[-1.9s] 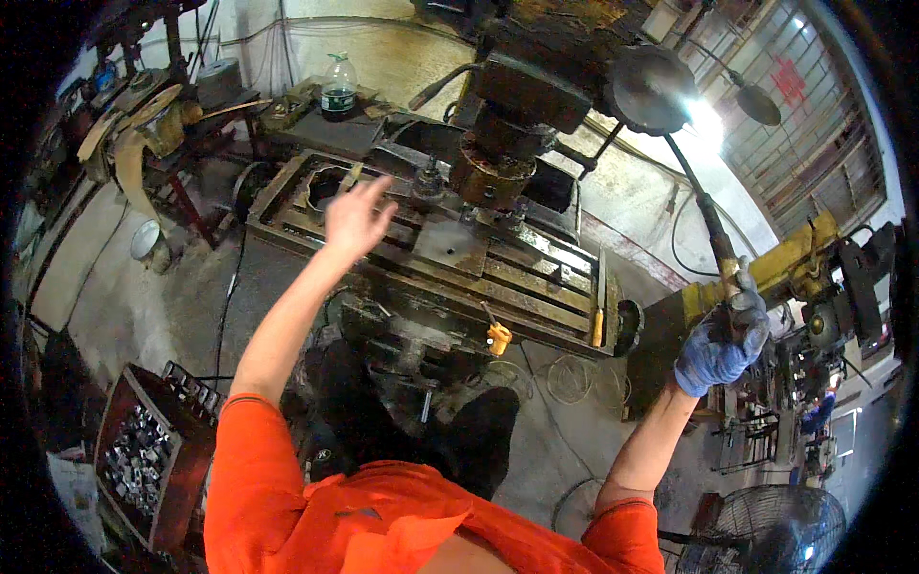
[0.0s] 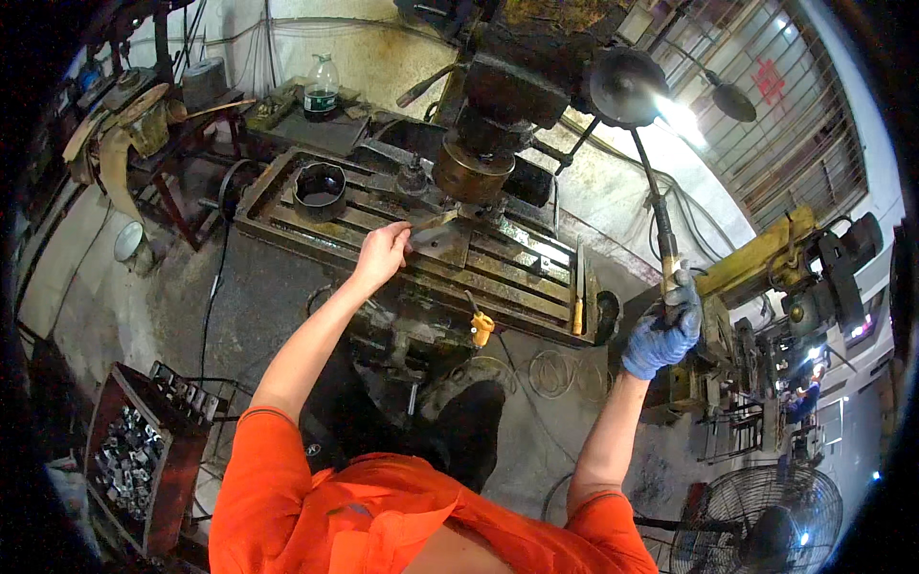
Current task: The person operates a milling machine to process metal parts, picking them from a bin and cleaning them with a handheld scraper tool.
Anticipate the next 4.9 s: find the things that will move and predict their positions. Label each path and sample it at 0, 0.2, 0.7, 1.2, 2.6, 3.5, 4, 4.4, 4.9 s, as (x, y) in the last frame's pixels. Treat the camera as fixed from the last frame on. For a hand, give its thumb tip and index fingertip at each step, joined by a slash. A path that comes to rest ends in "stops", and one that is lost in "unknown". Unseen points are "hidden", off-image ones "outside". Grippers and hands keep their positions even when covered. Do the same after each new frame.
wooden-handled oil brush: (432, 227) (435, 226) (442, 225) (443, 217) (327, 176) (325, 186) stops
yellow-handled tool with metal tip: (481, 327) (481, 327) (481, 327) (481, 327) (481, 327) (479, 278) (503, 266) (416, 349) (401, 368)
long machine feed lever: (665, 230) (662, 230) (681, 232) (708, 222) (754, 144) stops
left hand: (408, 231)/(410, 226) (410, 232)/(413, 226) (417, 230)/(417, 226) (417, 225)/(414, 217) (313, 196)/(311, 183) (264, 277)/(272, 258) (291, 290)/(296, 274) (363, 302)/(373, 289) (164, 369)/(162, 346)
right hand: (693, 305)/(671, 289) (687, 310)/(668, 287) (700, 304)/(685, 284) (723, 276)/(730, 253) (509, 343)/(513, 337) (482, 306)/(502, 305) (498, 290)/(518, 294) (421, 374)/(446, 372) (407, 399)/(417, 387)

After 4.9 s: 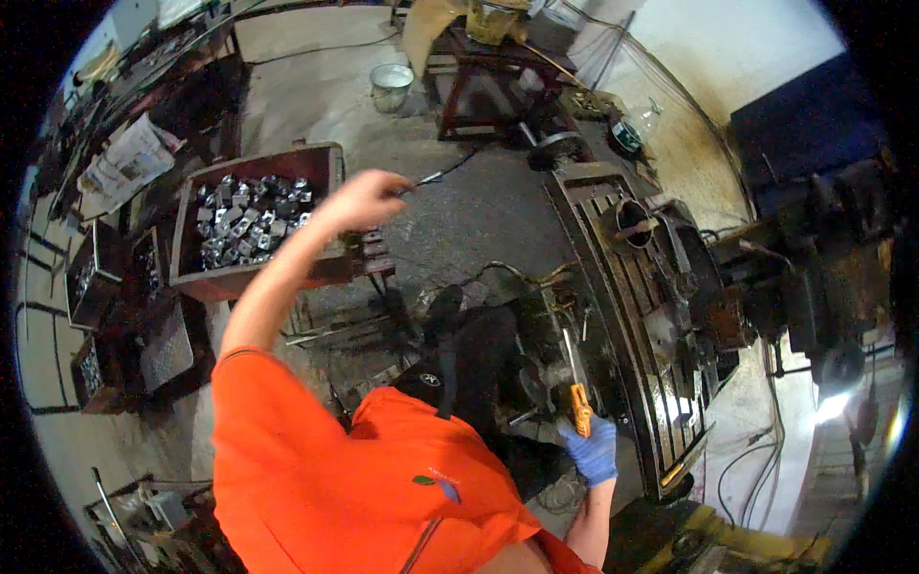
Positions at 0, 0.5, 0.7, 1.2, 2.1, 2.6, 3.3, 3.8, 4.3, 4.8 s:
yellow-handled tool with metal tip: (579, 402) (588, 400) (584, 405) (582, 406) (552, 375) (668, 429) (625, 420) stops
long machine feed lever: (859, 458) (859, 458) (859, 458) (859, 458) (859, 458) (859, 458) (859, 458) (859, 458) (862, 461) (810, 467)
small metal block: hidden hidden hidden hidden (514, 224) (671, 323) (681, 330) (685, 326) (686, 323) (682, 318)
left hand: (398, 206)/(412, 189) (292, 206)/(298, 188) (287, 186)/(288, 175) (306, 184)/(305, 179) (502, 213)/(507, 209) (658, 328)/(654, 318) (665, 329)/(670, 322) (668, 329)/(677, 317) (674, 328)/(682, 316) (670, 322)/(670, 309)
right hand: (559, 424)/(569, 422) (566, 426)/(577, 426) (563, 429)/(575, 428) (560, 428)/(573, 422) (543, 400)/(554, 399) (647, 434)/(652, 431) (613, 445)/(616, 447) (670, 496)/(675, 493) unknown

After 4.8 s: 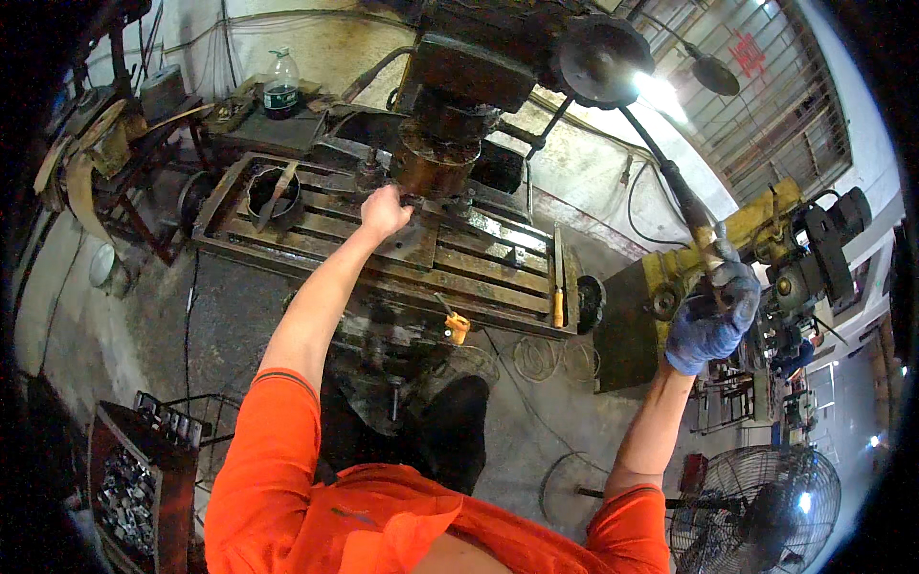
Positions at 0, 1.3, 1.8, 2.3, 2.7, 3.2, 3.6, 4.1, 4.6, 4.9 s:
yellow-handled tool with metal tip: (457, 324) (457, 324) (457, 324) (457, 324) (457, 324) (457, 324) (457, 324) (461, 317) (456, 277) (437, 228)
long machine feed lever: (686, 201) (663, 227) (652, 231) (669, 238) (677, 234) (728, 173) (767, 157) stops
small metal block: hidden hidden hidden hidden hidden hidden (95, 433) (98, 325) (194, 307) (217, 305)
left hand: (408, 210)/(398, 200) (350, 257)/(353, 242) (341, 255)/(347, 243) (147, 348)/(144, 327) (120, 444)/(111, 437) (131, 425)/(127, 428) (89, 436)/(90, 431) (81, 318)/(93, 316) (189, 294)/(193, 286) (221, 311)/(222, 289)
right hand: (745, 295)/(722, 288) (697, 313)/(675, 287) (684, 313)/(661, 283) (697, 297)/(704, 283) (705, 282)/(719, 261) (783, 232)/(793, 213) (581, 328)/(574, 320) (442, 333)/(448, 335) (465, 302)/(481, 303) (446, 252)/(453, 252)

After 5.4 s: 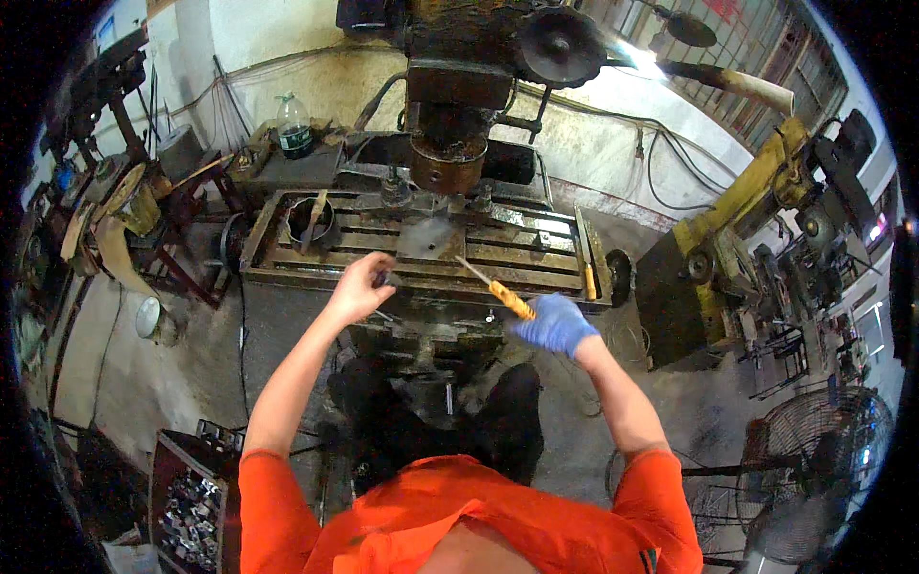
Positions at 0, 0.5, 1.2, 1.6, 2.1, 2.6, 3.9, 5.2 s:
wooden-handled oil brush: (313, 220) (313, 220) (313, 220) (313, 220) (313, 220) (313, 220) (312, 213) (441, 228)
yellow-handled tool with metal tip: (505, 296) (501, 281) (495, 313) stops
long machine feed lever: (708, 75) (708, 75) (708, 75) (708, 75) (703, 65) (657, 146) (662, 156) (650, 171)
small metal block: (382, 277) (429, 223) (432, 220) (435, 209) (437, 206) (433, 206) (436, 209) hidden
left hand: (390, 289)/(390, 264) (419, 237)/(429, 217) (429, 234)/(428, 218) (435, 219)/(432, 207) (438, 217)/(431, 203) (435, 215)/(422, 205) (298, 232)/(293, 220) (417, 236)/(421, 232)
right hand: (511, 325)/(532, 324) (498, 297)/(500, 290) (540, 347)/(545, 339) (577, 349)/(581, 341) (798, 90)/(793, 65) (732, 213)/(714, 212) (728, 219)/(705, 213) (704, 243)/(676, 242)

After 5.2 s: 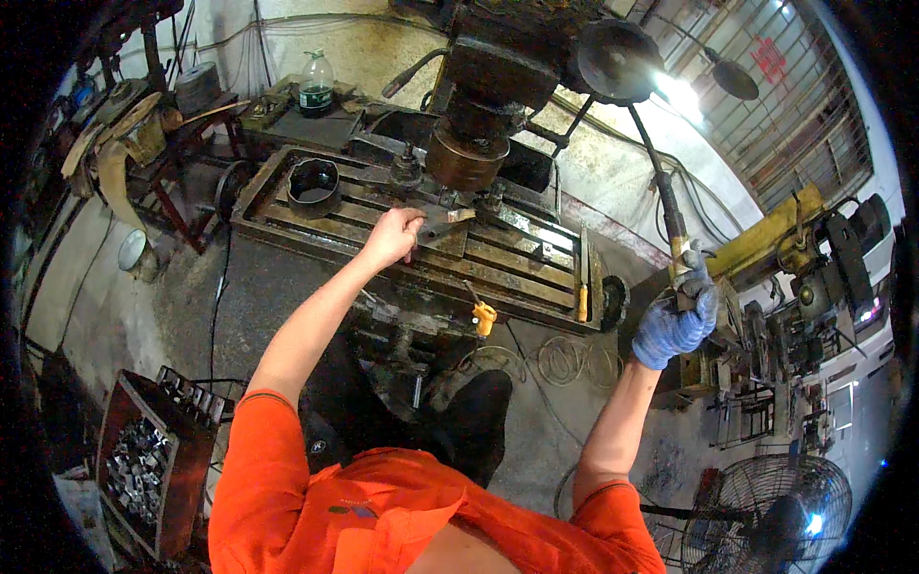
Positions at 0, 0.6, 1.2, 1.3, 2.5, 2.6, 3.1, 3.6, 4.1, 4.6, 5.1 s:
wooden-handled oil brush: (445, 218) (440, 212) (443, 204) (443, 204) (328, 167) (320, 172) (317, 185) stops
yellow-handled tool with metal tip: (482, 316) (482, 316) (482, 316) (482, 316) (482, 316) (482, 316) (503, 311) (469, 255) (456, 273) (401, 342) (385, 368)
long machine feed lever: (671, 208) (666, 206) (690, 199) (689, 197) (755, 108) stops
left hand: (420, 221)/(424, 218) (415, 216)/(414, 214) (418, 210)/(418, 207) (418, 209)/(418, 207) (312, 185)/(310, 179) (308, 192)/(304, 185) (276, 217)/(271, 206) (249, 266)/(245, 254) (256, 286)/(253, 279) (330, 282)/(336, 271) (251, 307)/(256, 296)
right hand: (712, 291)/(683, 283) (699, 294)/(675, 285) (736, 276)/(708, 266) (738, 275)/(711, 263) (589, 311)/(588, 308) (521, 332)/(522, 326) (484, 322)/(496, 316) (481, 282)/(490, 283) (459, 301)/(469, 303) (406, 364)/(417, 357) (396, 394)/(406, 379)

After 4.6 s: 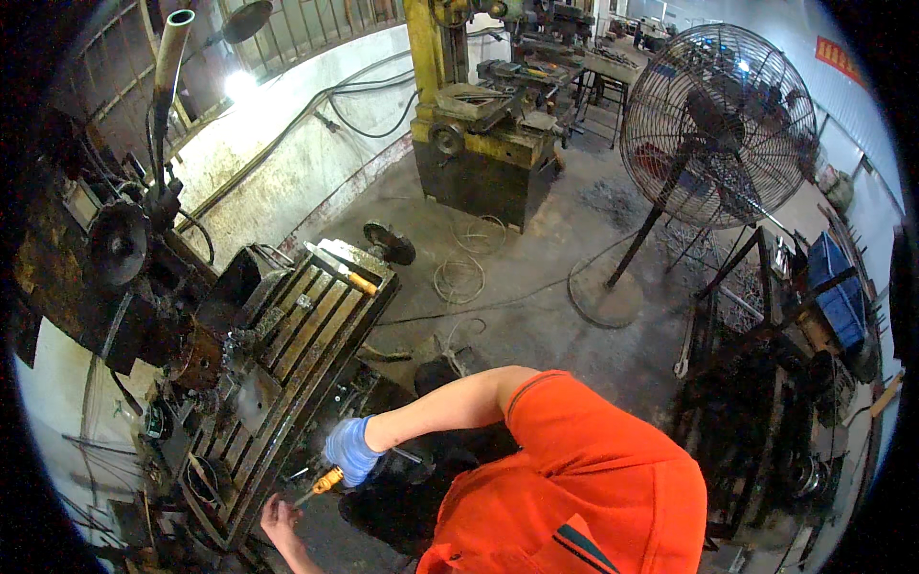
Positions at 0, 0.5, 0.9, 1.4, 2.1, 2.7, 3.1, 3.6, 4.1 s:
yellow-handled tool with metal tip: (327, 481) (342, 506) (350, 455) (351, 466) (356, 475) (357, 501) (353, 474) (322, 378) (347, 386)
small metal block: hidden hidden hidden hidden outside outside (297, 513) (241, 411) (240, 397)
left hand: (284, 503)/(278, 494) (288, 573)/(283, 565) outside outside outside outside (288, 510)/(290, 508) (252, 410)/(242, 418) (247, 401)/(238, 398)
right hand: (352, 481)/(353, 466) (370, 503)/(364, 486) (382, 456)/(380, 441) (380, 465)/(380, 452) (383, 476)/(378, 464) (383, 505)/(362, 495) (371, 480)/(379, 453) (332, 392)/(328, 381) (371, 385)/(372, 373)

